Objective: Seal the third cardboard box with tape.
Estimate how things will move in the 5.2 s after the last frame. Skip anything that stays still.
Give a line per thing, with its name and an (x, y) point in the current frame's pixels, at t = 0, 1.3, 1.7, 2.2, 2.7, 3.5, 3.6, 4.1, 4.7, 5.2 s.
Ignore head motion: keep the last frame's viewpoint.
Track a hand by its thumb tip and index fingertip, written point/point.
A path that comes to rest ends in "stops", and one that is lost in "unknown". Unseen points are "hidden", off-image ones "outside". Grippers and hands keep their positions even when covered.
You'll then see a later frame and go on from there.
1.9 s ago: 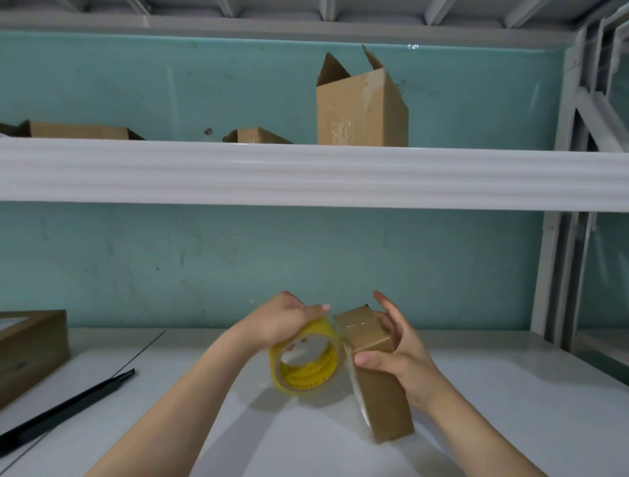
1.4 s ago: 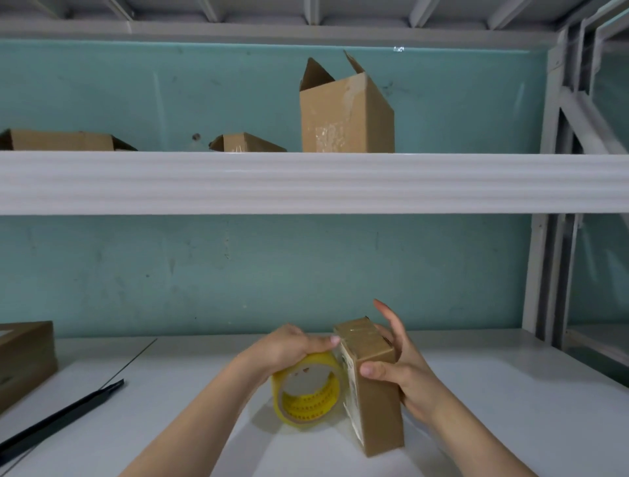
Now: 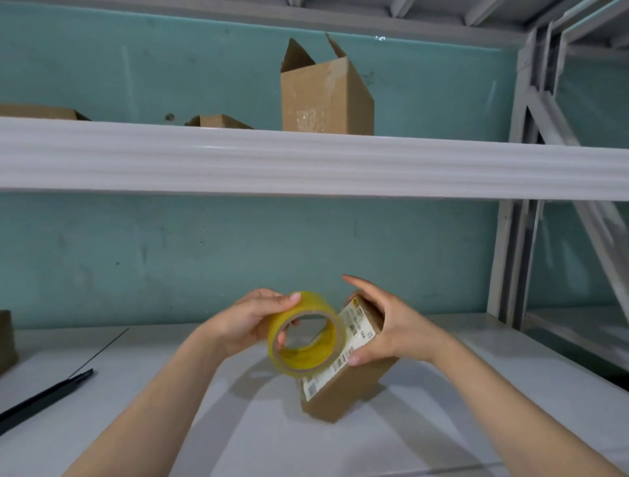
small brown cardboard box: (348, 362) (358, 383) (358, 386) (358, 369) (355, 376) (372, 368) (356, 370) (336, 381) (350, 389) (340, 392)
yellow roll of clear tape: (306, 335) (262, 380) (259, 383) (271, 345) (294, 379) (316, 349) (309, 346) (249, 366) (232, 383) (230, 375)
left hand: (306, 303)/(295, 326) (310, 363)/(281, 366) (309, 363)/(280, 370) (278, 304)/(265, 337) (328, 329)/(293, 360) (313, 313)/(312, 350) (304, 317)/(302, 350) (288, 332)/(245, 343) (285, 368)/(244, 355) (289, 364)/(268, 349)
right hand: (350, 366)/(342, 273) (356, 423)/(357, 340) (296, 425)/(289, 330) (322, 386)/(324, 282) (343, 376)/(334, 303) (357, 385)/(328, 284) (348, 389)/(326, 283) (345, 399)/(350, 305) (368, 413)/(360, 344) (286, 418)/(292, 337)

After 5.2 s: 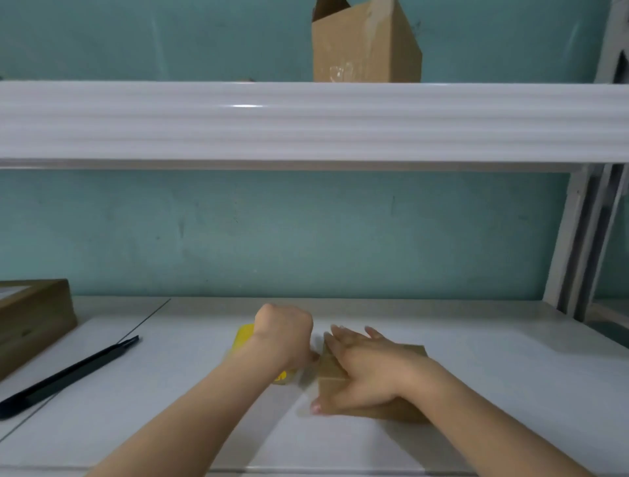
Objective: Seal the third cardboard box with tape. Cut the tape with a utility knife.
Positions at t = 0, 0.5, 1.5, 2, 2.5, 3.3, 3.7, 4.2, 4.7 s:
small brown cardboard box: (374, 382) (373, 390) (304, 398) stops
yellow roll of clear tape: (260, 353) (243, 359) (213, 419) (213, 419) (265, 406) (213, 387) (203, 390) (212, 389) (194, 391)
black utility knife: (67, 378) (67, 378) (20, 379) (117, 359) (389, 378) (326, 410) (296, 402) (282, 398) (307, 384)
left hand: (320, 344)/(299, 327) (289, 318)/(260, 327) (53, 377)/(25, 393) (138, 370)/(125, 371) (317, 445)/(293, 379) (257, 352)/(208, 359) (244, 347)/(205, 362) (242, 354)/(244, 364) (227, 348)/(226, 356)
right hand: (316, 400)/(324, 317) (314, 403)/(318, 325) (146, 334)/(142, 328) (183, 318)/(176, 331) (391, 325)/(383, 331) (309, 356)/(320, 361) (284, 369)/(287, 376) (268, 366)/(280, 367) (275, 363)/(289, 365)

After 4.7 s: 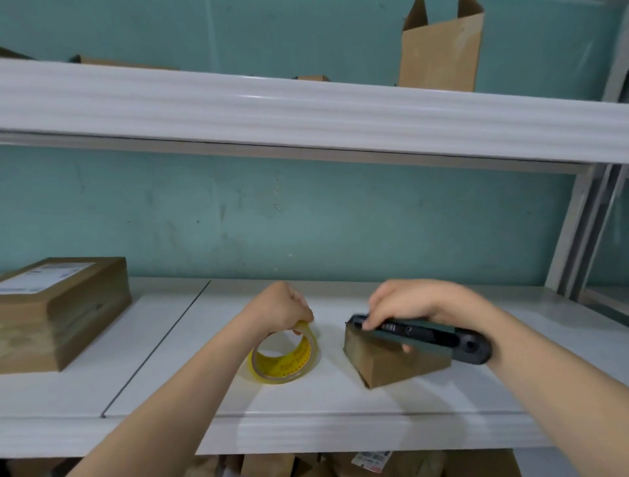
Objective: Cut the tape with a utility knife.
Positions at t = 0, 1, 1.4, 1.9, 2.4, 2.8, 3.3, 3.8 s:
small brown cardboard box: (393, 353) (393, 353) (393, 353) (393, 353) (393, 353) (393, 353) (410, 345) (405, 343)
yellow roll of clear tape: (282, 354) (340, 298) (330, 295) (321, 304) (262, 329) (245, 337) (251, 337) (251, 337)
black utility knife: (419, 336) (508, 373) (508, 373) (508, 373) (508, 373) (508, 373) hidden hidden
left hand: (309, 317)/(308, 325) (373, 261)/(374, 267) (375, 243)/(351, 236) (368, 244)/(342, 235) (290, 278)/(275, 279) (282, 308)/(276, 299) (368, 321)/(352, 318) (366, 317)/(343, 304)
right hand: (364, 327)/(379, 328) (378, 295)/(380, 254) (391, 288)/(376, 242) (378, 297)/(373, 289) (425, 328)/(421, 287) (450, 317)/(445, 311) (391, 328)/(388, 308) (411, 315)/(410, 315)

